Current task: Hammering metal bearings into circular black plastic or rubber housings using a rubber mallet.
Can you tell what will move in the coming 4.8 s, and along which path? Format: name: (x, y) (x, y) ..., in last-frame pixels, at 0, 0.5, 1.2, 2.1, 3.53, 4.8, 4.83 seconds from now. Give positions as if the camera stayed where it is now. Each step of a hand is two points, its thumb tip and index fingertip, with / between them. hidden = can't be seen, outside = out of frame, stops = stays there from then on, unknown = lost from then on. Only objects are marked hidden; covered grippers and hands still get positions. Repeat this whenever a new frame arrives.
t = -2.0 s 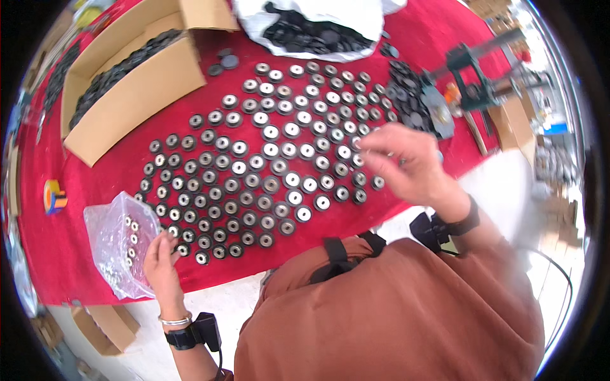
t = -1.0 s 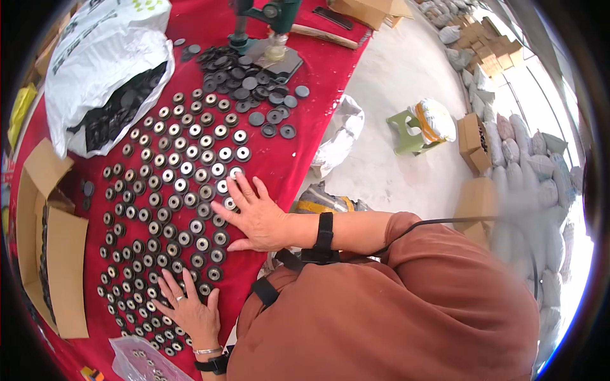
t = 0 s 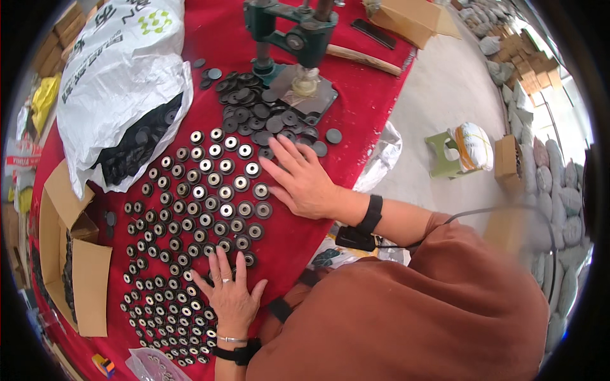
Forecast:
orange mallet with wooden handle: (345, 53) (345, 53) (345, 53) (345, 53) (345, 53) (327, 49) (328, 49)
left hand: (262, 284)/(237, 256) (169, 203)/(138, 193) (173, 232)/(144, 218) (146, 256)/(125, 242) (132, 250)/(127, 249) (306, 318)/(300, 314) (306, 318)/(299, 315)
right hand: (272, 190)/(262, 160) (182, 189)/(172, 157) (174, 218)/(162, 186) (182, 209)/(161, 189) (274, 177)/(277, 170) (336, 59)/(342, 46) (336, 59)/(342, 46)

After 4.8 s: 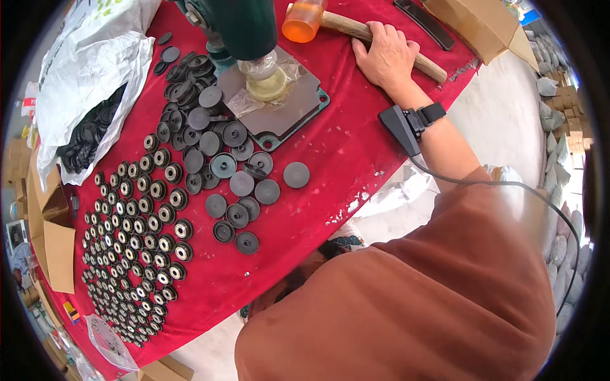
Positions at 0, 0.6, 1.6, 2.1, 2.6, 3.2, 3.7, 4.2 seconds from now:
orange mallet with wooden handle: (345, 26) (401, 36) (267, 225) (277, 210) (284, 232) (238, 239) (244, 176) (299, 184)
left hand: (237, 343)/(234, 335) (231, 333)/(217, 326) (194, 333)/(168, 312) outside/(173, 372) outside outside (224, 379)/(199, 366) (264, 166)/(206, 142)
right hand: (357, 42)/(370, 26) (402, 63)/(421, 70) (278, 252)/(300, 226) (290, 239)/(313, 216) (300, 257)/(321, 237) (273, 266)/(291, 234) (280, 211)/(299, 176) (312, 233)/(313, 196)

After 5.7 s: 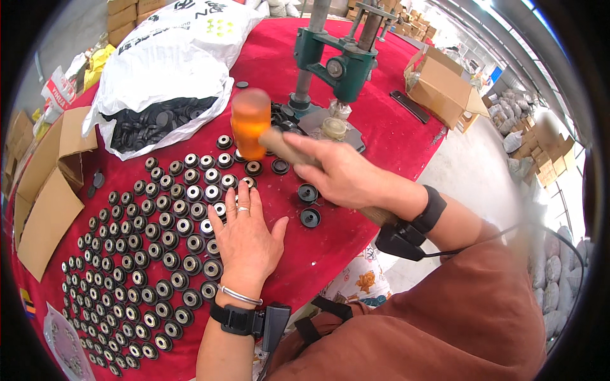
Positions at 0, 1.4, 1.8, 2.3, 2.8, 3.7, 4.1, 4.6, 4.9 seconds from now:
orange mallet with wooden handle: (281, 145) (248, 149) (247, 158) (282, 175) (264, 187) (382, 137) (347, 174) (306, 223) (286, 212)
right hand: (299, 168)/(286, 132) (260, 157)/(247, 124) (276, 181)/(256, 140) (306, 203)/(289, 165) (295, 214)/(268, 176) (403, 217)/(375, 153) (378, 243)/(365, 191) (359, 264)/(347, 222) (345, 257)/(323, 214)

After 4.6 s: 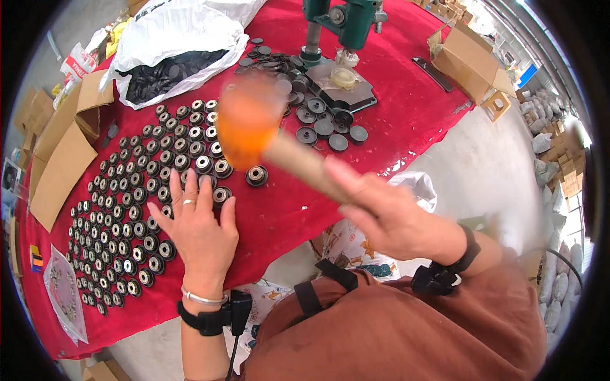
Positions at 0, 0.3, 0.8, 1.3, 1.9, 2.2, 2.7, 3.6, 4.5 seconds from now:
orange mallet with wooden handle: (291, 157) (270, 143) (248, 184) (316, 125) (270, 97) (263, 105) (232, 100) (215, 61) (198, 77)
black housing with metal bearing: (256, 175) (256, 175) (258, 175) (259, 174) (281, 166) stops
left hand: (226, 202)/(208, 181) (225, 212)/(213, 195) (208, 216)/(192, 197) (280, 198)/(244, 162) (268, 170)/(232, 147) (247, 169)/(228, 150) (201, 172)/(198, 156) (246, 152)/(219, 136) (250, 156)/(223, 139)
right hand: (348, 212)/(333, 158) (332, 201)/(307, 147) (323, 223)/(287, 175) (364, 185)/(352, 137) (314, 137)/(299, 97) (318, 145)/(299, 99) (287, 146)/(265, 105) (258, 101)/(242, 71) (231, 106)/(215, 75)

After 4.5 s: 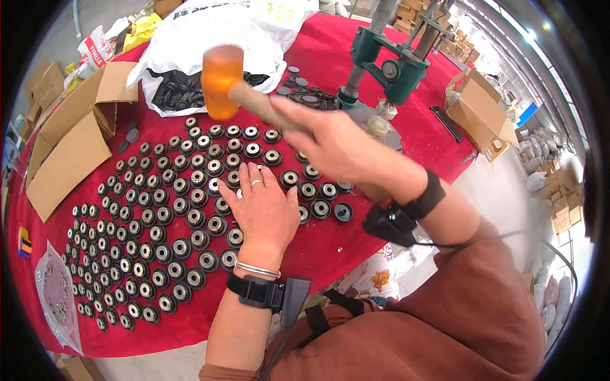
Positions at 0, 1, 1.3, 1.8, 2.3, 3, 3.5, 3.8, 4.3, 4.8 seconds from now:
orange mallet with wooden handle: (255, 103) (359, 99) (315, 134) (254, 142) (269, 159) (337, 161) (380, 126) (316, 196) (262, 210) (308, 180)
left hand: (286, 191)/(259, 168) (297, 131)/(258, 115) (296, 226)/(269, 183) (271, 257)/(236, 223) (272, 258)/(237, 223) (295, 206)/(250, 170) (310, 163)/(269, 136) (257, 285)/(222, 256) (241, 285)/(186, 262) (286, 263)/(244, 229)
right hand: (287, 143)/(273, 106) (388, 170)/(382, 127) (351, 186)/(337, 137) (288, 168)/(267, 131) (316, 205)/(295, 156) (369, 214)/(360, 169) (396, 209)/(393, 150) (353, 246)/(342, 195) (330, 264)/(301, 218) (354, 238)/(342, 193)

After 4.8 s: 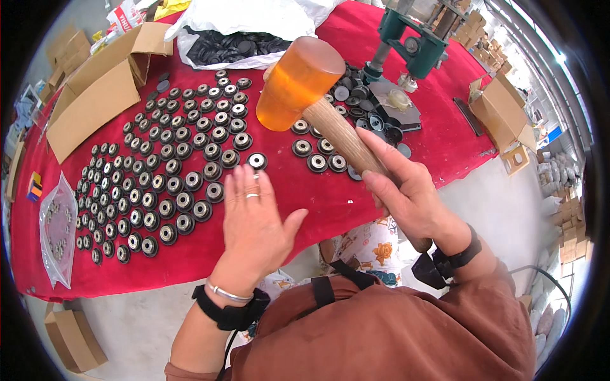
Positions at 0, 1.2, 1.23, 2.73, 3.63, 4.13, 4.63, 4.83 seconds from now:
orange mallet with wooden handle: (327, 121) (302, 88) (301, 88) (265, 99) (260, 51) (262, 66) (260, 58) (262, 79)
black housing with metal bearing: hidden (257, 137) (264, 137) (249, 127) stops
left hand: (294, 211)/(259, 170) (285, 177)/(260, 140) (291, 178)/(265, 140) (250, 180)/(230, 155) (248, 181)/(228, 160) (249, 182)/(231, 161) unknown
right hand: (366, 183)/(357, 139) (337, 128)/(325, 89) (336, 126)/(323, 88) (304, 129)/(284, 93) (282, 72)/(273, 49) (287, 86)/(280, 60) (286, 76)/(276, 59) (287, 88)/(276, 69)

